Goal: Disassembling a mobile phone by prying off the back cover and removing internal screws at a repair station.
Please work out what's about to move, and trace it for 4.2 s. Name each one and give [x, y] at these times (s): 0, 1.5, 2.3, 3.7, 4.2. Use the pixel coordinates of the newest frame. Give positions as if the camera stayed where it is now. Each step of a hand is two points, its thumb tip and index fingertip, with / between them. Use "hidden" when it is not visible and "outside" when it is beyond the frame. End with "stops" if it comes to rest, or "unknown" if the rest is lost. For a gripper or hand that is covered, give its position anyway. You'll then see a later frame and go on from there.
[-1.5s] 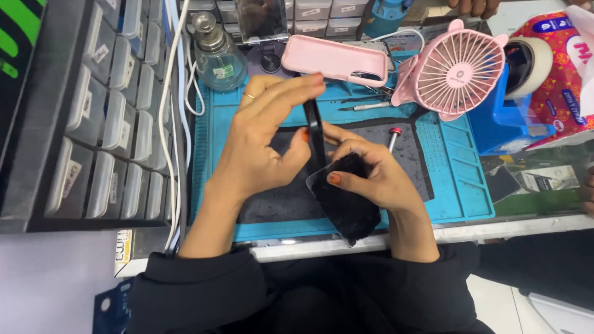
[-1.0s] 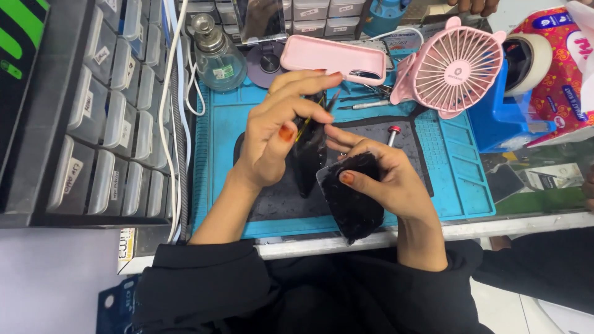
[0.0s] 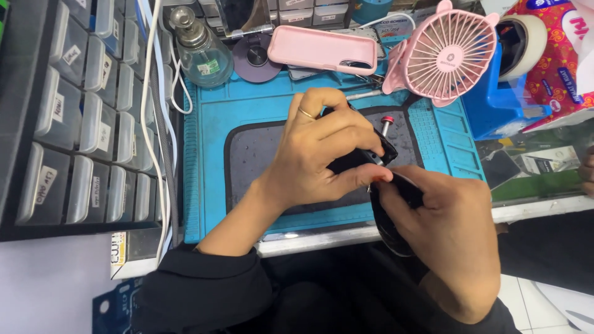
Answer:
smartphone body: [357, 153] [309, 130] [313, 134] [304, 135] [299, 136]
phone back cover: [379, 148] [320, 101] [333, 101] [326, 110] [329, 109]
worn black phone-sized sheet: [394, 213] [364, 189] stops
left hand: [390, 175]/[375, 153] [316, 82]/[317, 65] [328, 93]/[331, 72] [309, 108]/[326, 59] [298, 111]/[318, 58]
right hand: [385, 181]/[384, 181] [311, 110]/[312, 86] [335, 113]/[332, 102] [321, 138]/[317, 104] [320, 139]/[319, 107]

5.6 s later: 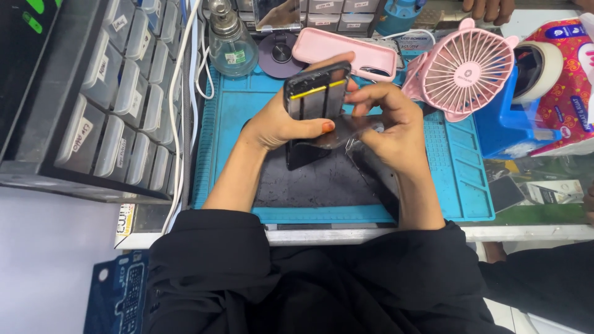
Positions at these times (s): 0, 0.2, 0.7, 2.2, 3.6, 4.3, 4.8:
smartphone body: [314, 111] [314, 112] [320, 114] [342, 130] [314, 95] [318, 104] [316, 104]
phone back cover: [336, 135] [343, 140] [343, 157] [347, 189] [335, 112] [339, 114] [348, 106]
left hand: [334, 124]/[351, 57] [334, 132]/[348, 56] [326, 121]/[356, 66] [335, 144]/[383, 107] [338, 100]/[339, 72] [328, 107]/[334, 41] [333, 103]/[327, 37]
right hand: [356, 118]/[354, 103] [341, 125]/[348, 123] [352, 149]/[356, 150] [349, 159]/[335, 164] [297, 165]/[343, 105] [313, 166]/[342, 101] [319, 163]/[329, 110]

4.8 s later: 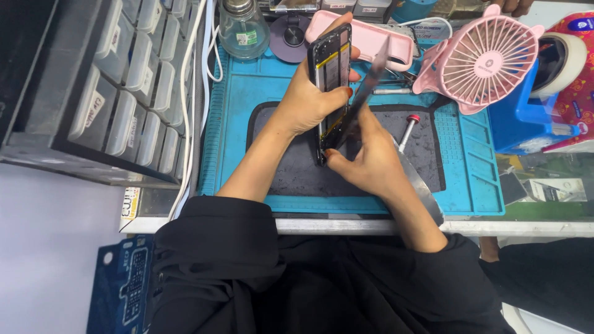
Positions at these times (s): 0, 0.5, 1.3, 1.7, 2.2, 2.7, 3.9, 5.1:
smartphone body: [330, 91] [317, 76] [332, 93] [327, 92] [324, 90] [325, 90] [332, 90] [339, 91]
phone back cover: [363, 95] [338, 95] [377, 99] [364, 97] [378, 87] [383, 84] [365, 153] [361, 183]
left hand: [347, 91]/[347, 20] [350, 77]/[349, 32] [338, 89]/[350, 25] [332, 86]/[340, 18] [334, 80]/[333, 19] [331, 82]/[326, 19] [338, 93]/[369, 35] [329, 102]/[380, 47]
right hand: [330, 153]/[343, 99] [304, 152]/[360, 90] [342, 156]/[345, 141] [341, 155]/[370, 85] [350, 149]/[354, 120] [353, 140]/[350, 122] [347, 129]/[353, 133] [342, 149]/[345, 148]

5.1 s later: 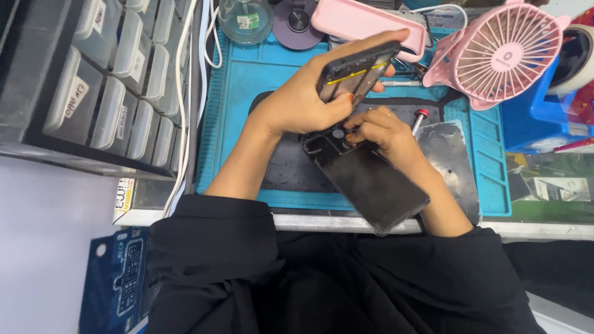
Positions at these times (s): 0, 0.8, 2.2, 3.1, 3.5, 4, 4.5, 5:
smartphone body: [351, 83] [299, 65] [267, 69] [304, 73] [318, 85] [336, 136] [344, 153] [345, 153]
phone back cover: [367, 181] [380, 187] [427, 154] [363, 54] [345, 60] [325, 68] stops
red-capped silver screwdriver: [419, 122] [419, 122] [419, 122] [419, 122] [419, 122] [419, 122] [419, 122] [432, 128]
left hand: [339, 95]/[399, 37] [307, 49]/[324, 6] [258, 42]/[297, 8] [310, 49]/[309, 35] [332, 71]/[334, 41] [353, 126]/[367, 93] [359, 147]/[382, 116] [338, 183]/[345, 130]
right hand: [348, 145]/[351, 143] [365, 134]/[372, 145] [434, 116]/[440, 114] [346, 93]/[351, 80] [362, 133]/[369, 108] [390, 114]/[390, 95] [455, 85]/[454, 80] [445, 104]/[433, 88]

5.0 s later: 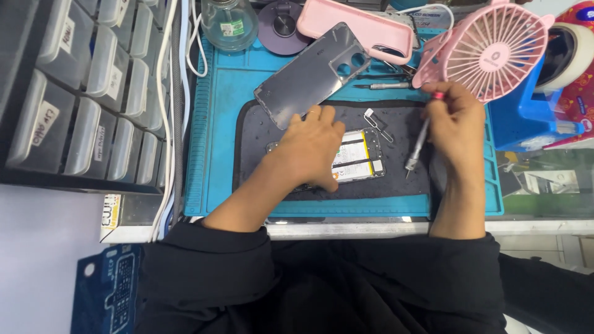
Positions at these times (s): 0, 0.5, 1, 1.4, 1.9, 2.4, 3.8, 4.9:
smartphone body: [336, 160] [345, 155] stops
red-capped silver screwdriver: [422, 135] [411, 120] [408, 116] [423, 116] [430, 108] [439, 96] [337, 118] [343, 115]
metal SIM ejector pin: [373, 122] [372, 121] [379, 117] [383, 114] [386, 118] [391, 122] stops
left hand: [330, 189]/[336, 135] [334, 185]/[356, 130] [339, 183]/[359, 124] [341, 180]/[361, 121] [341, 186]/[357, 135] [322, 163]/[320, 116] [290, 143]/[283, 140] [289, 149]/[285, 119]
right hand: [435, 106]/[422, 90] [385, 130]/[391, 118] [392, 120]/[394, 118] [401, 121]/[400, 114] [388, 121]/[375, 111] [428, 100]/[415, 73] [352, 99]/[343, 65] [345, 106]/[359, 80]

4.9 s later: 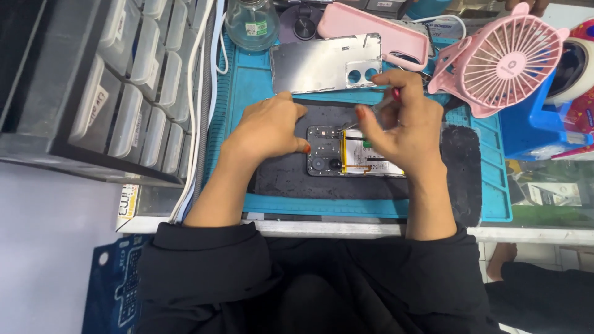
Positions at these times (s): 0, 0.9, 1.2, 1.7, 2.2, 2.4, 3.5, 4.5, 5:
red-capped silver screwdriver: [373, 110] [355, 117] [348, 117] [337, 104] [344, 104] [339, 112] [336, 116] [330, 111] [330, 112]
left hand: [303, 148]/[300, 119] [299, 116]/[298, 121] [298, 120]/[299, 124] [290, 121]/[295, 129] [293, 126]/[306, 133] [299, 127]/[310, 132] [293, 118]/[292, 125] [291, 129]/[297, 137] [287, 128]/[294, 137]
right hand: [363, 107]/[378, 82] [370, 102]/[373, 88] [363, 102]/[363, 92] [340, 105]/[329, 75] [348, 103]/[341, 79] [350, 99]/[351, 84] [355, 96]/[346, 88] [341, 97]/[337, 86] [341, 100]/[336, 88]

